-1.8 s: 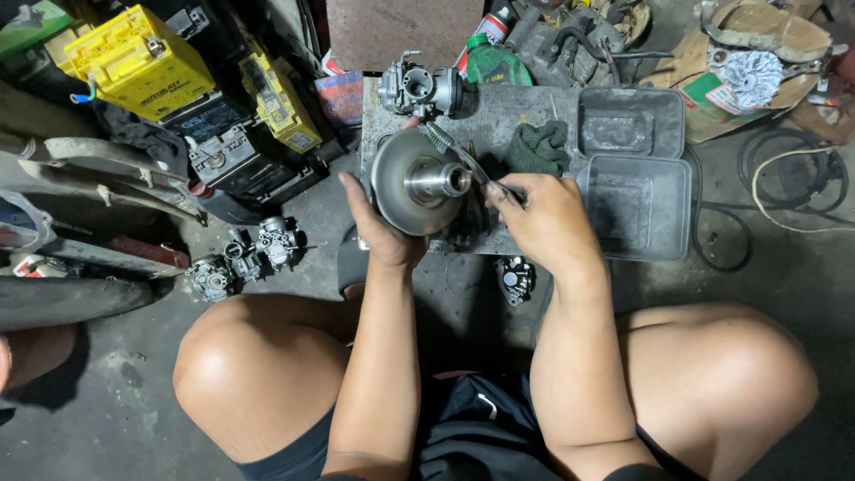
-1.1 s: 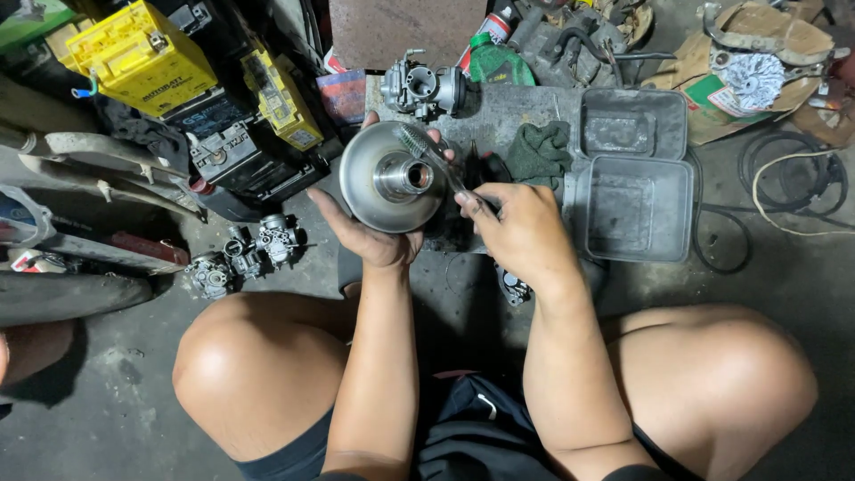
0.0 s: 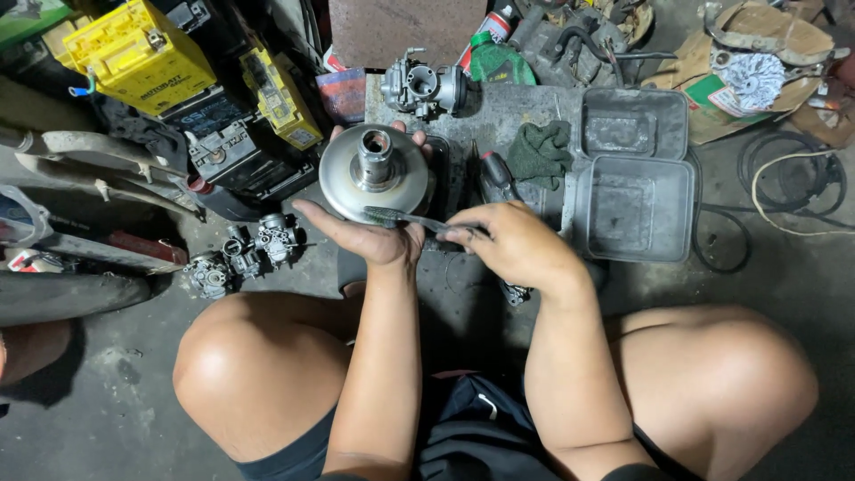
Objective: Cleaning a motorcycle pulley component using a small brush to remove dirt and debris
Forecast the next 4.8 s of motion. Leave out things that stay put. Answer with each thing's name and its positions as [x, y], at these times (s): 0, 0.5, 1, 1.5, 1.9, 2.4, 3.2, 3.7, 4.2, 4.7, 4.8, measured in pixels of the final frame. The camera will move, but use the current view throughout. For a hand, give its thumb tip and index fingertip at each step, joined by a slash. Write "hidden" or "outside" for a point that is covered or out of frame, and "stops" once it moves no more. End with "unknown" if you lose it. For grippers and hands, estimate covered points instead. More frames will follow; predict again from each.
round metal pulley with shaft: [374, 174] [372, 175] [387, 176] [396, 177] [399, 176] [392, 171] stops
dirty toothbrush: [426, 223] [453, 203] [465, 192] [474, 170] [473, 174] [475, 159] [443, 179] [441, 173] [453, 166] [477, 162] [481, 160]
left hand: [292, 207]/[332, 128] [289, 202]/[333, 128] [298, 186]/[368, 119] [304, 185]/[374, 125] [306, 177]/[390, 112] [310, 156]/[378, 131] [328, 152]/[363, 126] [353, 162]/[348, 128] [365, 162]/[341, 135] [377, 171]/[334, 132] [397, 175]/[344, 128]
right hand: [461, 232]/[447, 237] [484, 214]/[477, 210] [495, 204]/[487, 200] [502, 187]/[496, 183] [503, 192]/[494, 192] [497, 169]/[494, 163] [466, 190]/[467, 182] [466, 190]/[462, 185] [469, 183]/[464, 182] [508, 187]/[496, 188] [510, 187]/[500, 188]

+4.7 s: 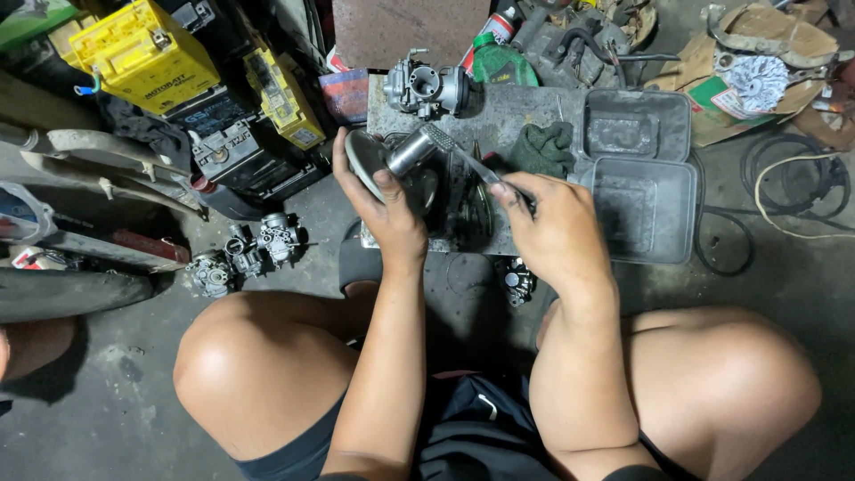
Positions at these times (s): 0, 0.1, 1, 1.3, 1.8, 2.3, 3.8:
round metal pulley with shaft: [389, 168] [393, 167] [393, 169] [390, 171] [397, 174] [400, 175] [412, 177]
dirty toothbrush: [476, 164] [480, 162] [481, 167] [488, 177] [497, 165] [495, 166] [483, 164]
left hand: [376, 173]/[335, 135] [396, 177]/[344, 130] [402, 183]/[349, 137] [348, 164]/[349, 127] [320, 165]/[377, 118] [322, 168]/[381, 117] [339, 163]/[387, 125]
right hand: [507, 189]/[495, 190] [508, 189]/[499, 189] [512, 191]/[503, 191] [525, 193]/[518, 187] [527, 180]/[520, 179] [523, 182]/[514, 183] [512, 181]/[507, 189]

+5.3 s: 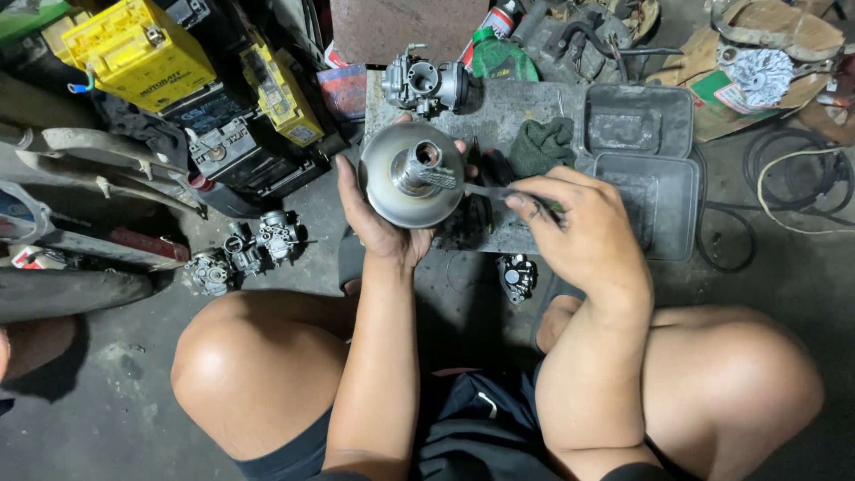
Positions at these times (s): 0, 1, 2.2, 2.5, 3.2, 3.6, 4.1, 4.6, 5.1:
round metal pulley with shaft: [413, 174] [407, 174] [399, 171] [393, 170] [397, 166] [394, 164] [406, 167] [480, 181] [495, 186]
dirty toothbrush: [478, 190] [474, 191] [464, 165] [477, 164] [489, 158] [491, 180] [505, 154] [527, 132] [523, 142]
left hand: [331, 156]/[403, 116] [330, 163]/[392, 117] [356, 170]/[365, 118] [352, 178]/[350, 119] [396, 191]/[356, 123] [399, 181]/[354, 125] [417, 186]/[374, 122] [525, 209]/[458, 116] [526, 214]/[482, 127]
right hand: [520, 201]/[510, 197] [516, 200]/[503, 197] [497, 186]/[492, 191] [511, 188]/[507, 191] [524, 184]/[513, 188] [534, 199]/[523, 194] [534, 174]/[525, 179] [514, 179]/[526, 179] [523, 182]/[531, 183]

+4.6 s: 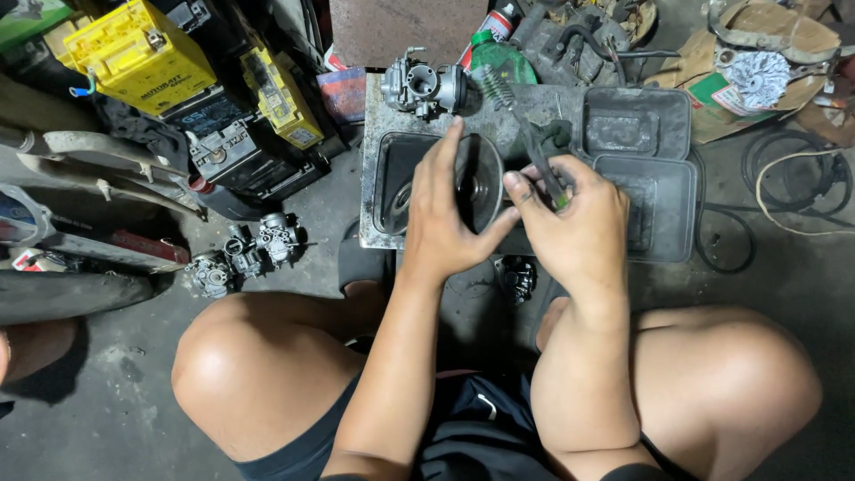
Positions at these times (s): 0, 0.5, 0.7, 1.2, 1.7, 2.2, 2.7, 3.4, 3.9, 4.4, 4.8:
round metal pulley with shaft: [480, 183] [495, 189] [495, 189] [473, 181] [482, 184] [485, 186] [493, 173] [475, 210] [449, 180] [391, 159] [365, 159]
dirty toothbrush: [526, 135] [523, 145] [524, 142] [555, 115] [517, 140] [515, 139] [524, 139] [510, 168] [529, 121] [488, 155] [464, 185]
left hand: [525, 211]/[458, 118] [526, 217]/[482, 129] [525, 215]/[479, 129] [516, 200]/[449, 126] [509, 200]/[461, 129] [510, 205]/[464, 134] [518, 212]/[450, 133] [413, 182]/[484, 181] [397, 170]/[466, 158] [330, 164]/[409, 128] [292, 174]/[381, 132]
right hand: [514, 181]/[526, 181] [523, 184]/[531, 185] [520, 189]/[531, 185] [536, 179]/[592, 114] [504, 188]/[519, 189] [510, 185]/[523, 180] [539, 167]/[547, 149] [504, 173]/[511, 165] [513, 163]/[539, 137] [504, 186]/[506, 170] [469, 191]/[462, 181]

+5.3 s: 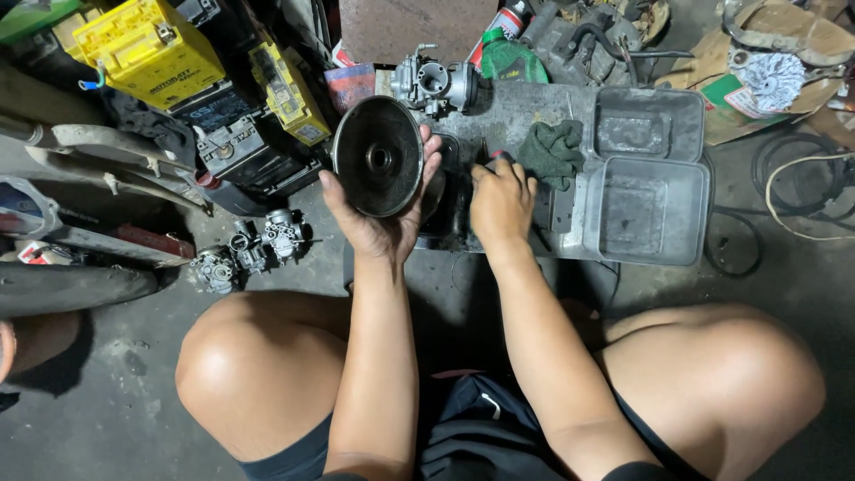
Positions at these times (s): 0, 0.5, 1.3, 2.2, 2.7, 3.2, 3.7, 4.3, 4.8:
dirty toothbrush: hidden hidden [426, 206] [431, 212] [435, 211] [441, 208] [444, 206] [451, 206] [433, 219]
right hand: [475, 179]/[472, 171] [482, 171]/[480, 165] [461, 221]/[447, 224] [469, 214]/[455, 215] [479, 214]/[462, 214] [486, 216]/[474, 212] [485, 216]/[474, 212] [487, 218]/[473, 220] [469, 232]/[456, 241]

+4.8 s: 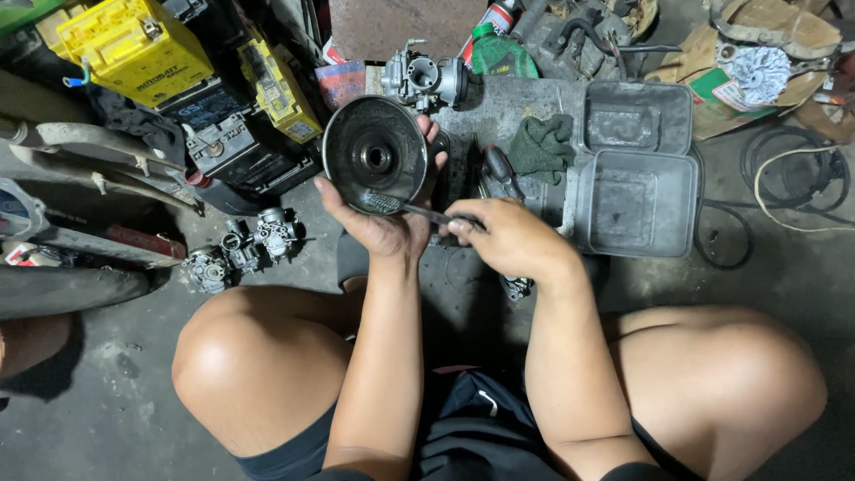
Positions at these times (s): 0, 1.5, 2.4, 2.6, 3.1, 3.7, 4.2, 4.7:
round metal pulley with shaft: [375, 155] [382, 156] [398, 157] [401, 158] [399, 161] [382, 150] stops
dirty toothbrush: [423, 212] [453, 186] [450, 209] [437, 215] [442, 212] [445, 181] [464, 151] [451, 174]
left hand: [303, 180]/[381, 119] [309, 181]/[386, 119] [325, 172]/[406, 124] [333, 171]/[403, 127] [333, 174]/[398, 133] [319, 150]/[363, 112] [346, 150]/[374, 119] [344, 161]/[373, 120]
right hand: [459, 224]/[447, 234] [488, 200]/[476, 205] [484, 223]/[474, 229] [469, 235]/[458, 241] [476, 226]/[468, 237] [475, 201]/[465, 200] [493, 176]/[488, 175] [453, 172]/[462, 171]

